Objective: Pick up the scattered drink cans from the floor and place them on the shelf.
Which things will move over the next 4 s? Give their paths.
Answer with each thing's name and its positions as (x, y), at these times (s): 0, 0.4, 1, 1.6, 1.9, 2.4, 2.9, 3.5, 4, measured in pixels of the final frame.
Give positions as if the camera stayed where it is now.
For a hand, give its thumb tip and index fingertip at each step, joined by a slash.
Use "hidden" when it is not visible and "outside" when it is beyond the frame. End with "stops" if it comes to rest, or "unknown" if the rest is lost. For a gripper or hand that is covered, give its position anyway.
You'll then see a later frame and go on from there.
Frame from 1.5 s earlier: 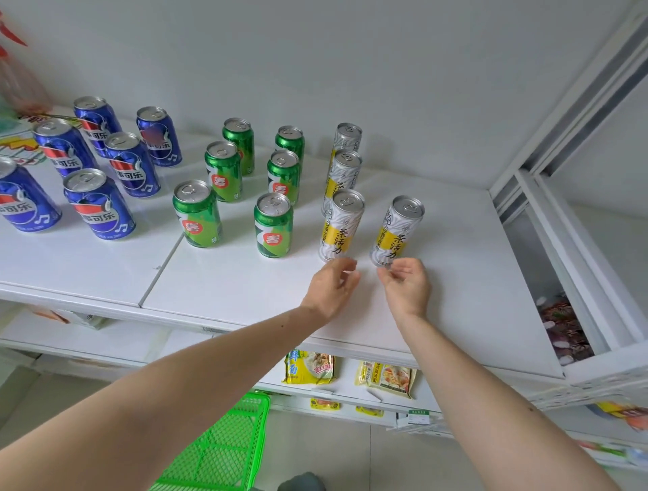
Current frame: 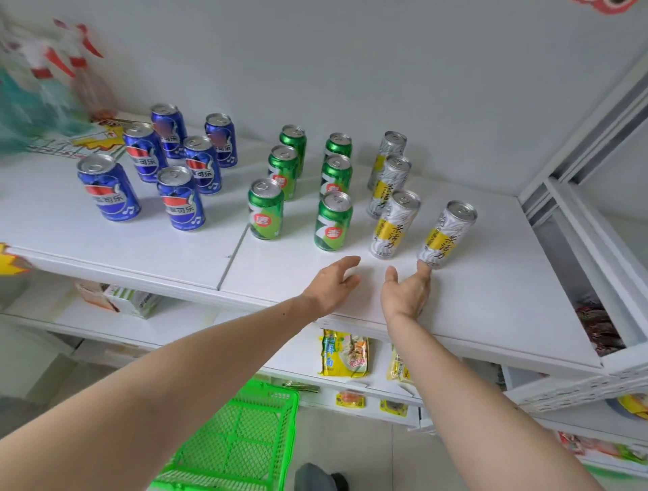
left hand: (357, 276)/(357, 259) (265, 253)/(264, 243) (255, 240)/(257, 218) (213, 246)/(212, 236) (170, 230)/(159, 211) (167, 228)/(173, 197) (156, 221)/(160, 202) (96, 213)/(101, 194) (97, 210)/(107, 189)
right hand: (393, 269)/(420, 264) (300, 253)/(307, 245) (267, 251)/(283, 220) (247, 249)/(256, 243) (204, 250)/(216, 228) (174, 231)/(198, 204) (186, 237)/(204, 213) (120, 232)/(147, 207) (109, 227)/(130, 193)

